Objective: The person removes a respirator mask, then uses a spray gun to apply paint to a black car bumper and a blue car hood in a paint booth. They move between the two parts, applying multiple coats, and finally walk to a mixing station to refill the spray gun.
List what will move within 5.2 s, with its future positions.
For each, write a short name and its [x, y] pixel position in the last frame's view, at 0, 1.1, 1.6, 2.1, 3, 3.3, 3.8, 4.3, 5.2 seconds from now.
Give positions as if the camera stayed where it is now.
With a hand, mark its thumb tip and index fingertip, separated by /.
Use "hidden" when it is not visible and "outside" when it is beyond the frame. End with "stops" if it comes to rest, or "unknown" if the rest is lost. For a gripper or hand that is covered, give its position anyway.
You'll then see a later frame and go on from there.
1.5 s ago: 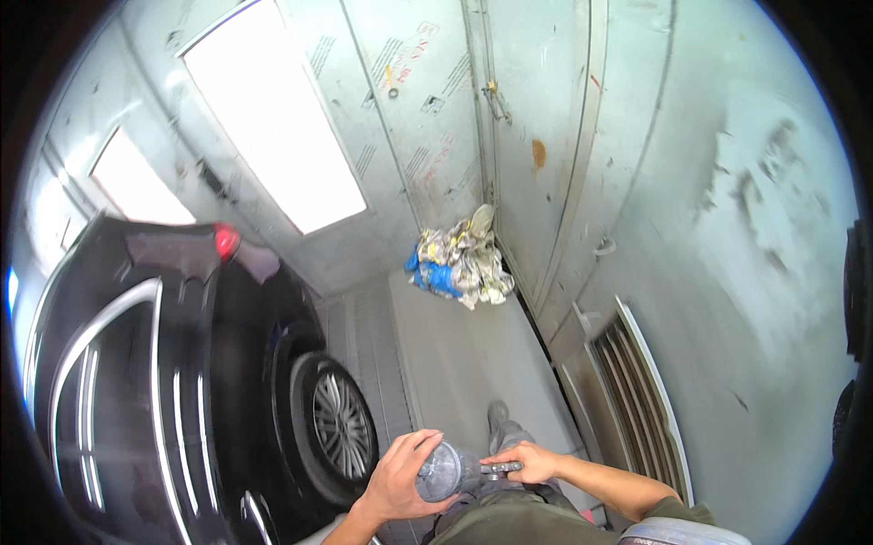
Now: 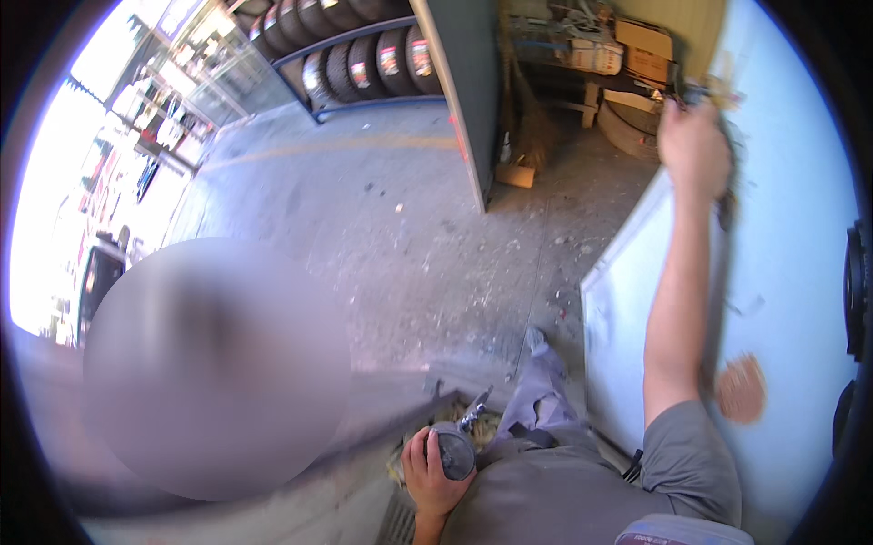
spray gun with metal cup: [464, 429] [634, 172] [628, 188] [678, 192] [805, 186] [817, 189] [831, 202] hidden hidden
round spray gun cup lid: [450, 452] [643, 146] [644, 158] [713, 148] [817, 161] [828, 165] hidden hidden hidden
paint booth door: [723, 286] [790, 221] [725, 159] [779, 232] hidden hidden hidden hidden hidden
left hand: [468, 460]/[436, 430] [626, 167]/[656, 162] [619, 177]/[655, 181] [688, 156]/[721, 166] [809, 169]/[816, 167] [822, 174]/[826, 173] unknown
right hand: [677, 107]/[704, 121] [709, 124]/[721, 164] [360, 409]/[318, 465] [646, 226]/[665, 235] [797, 206]/[794, 197] [810, 205]/[809, 202] [829, 205]/[833, 207] unknown

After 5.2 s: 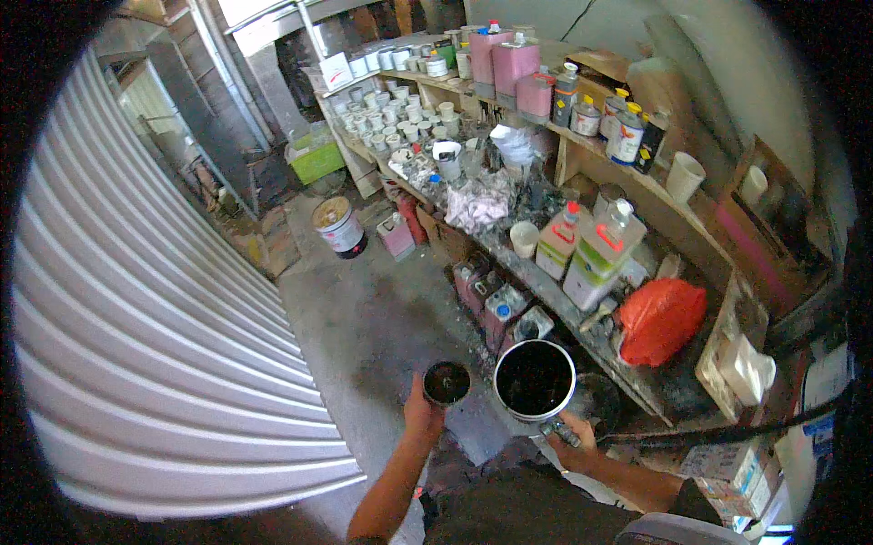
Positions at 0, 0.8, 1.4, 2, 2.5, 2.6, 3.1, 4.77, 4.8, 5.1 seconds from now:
spray gun with metal cup: [537, 387] [491, 223] [466, 210] [474, 224] [462, 210] [457, 207] [438, 208] [456, 185] [456, 183] [454, 175]
round spray gun cup lid: [446, 383] [454, 204] [455, 183] [455, 183] [455, 183] [455, 183] [455, 183] hidden hidden hidden
white paper strainer with black stain: [446, 151] [446, 151] [453, 156] [509, 137] stops
left hand: [415, 375]/[437, 370] [448, 205]/[449, 212] [442, 162]/[442, 165] [479, 139]/[482, 139] [452, 170]/[467, 158] [455, 175]/[468, 169] [438, 138]/[444, 135] [443, 175]/[451, 151] [442, 175]/[450, 150] [436, 173]/[446, 154]
right hand: [550, 436]/[548, 409] [473, 248]/[491, 237] [426, 215]/[443, 217] [436, 235]/[458, 235] [421, 218]/[442, 221] [415, 214]/[435, 218] [397, 211]/[415, 215] [434, 193]/[454, 185] [434, 190]/[454, 182] [438, 178]/[458, 167]

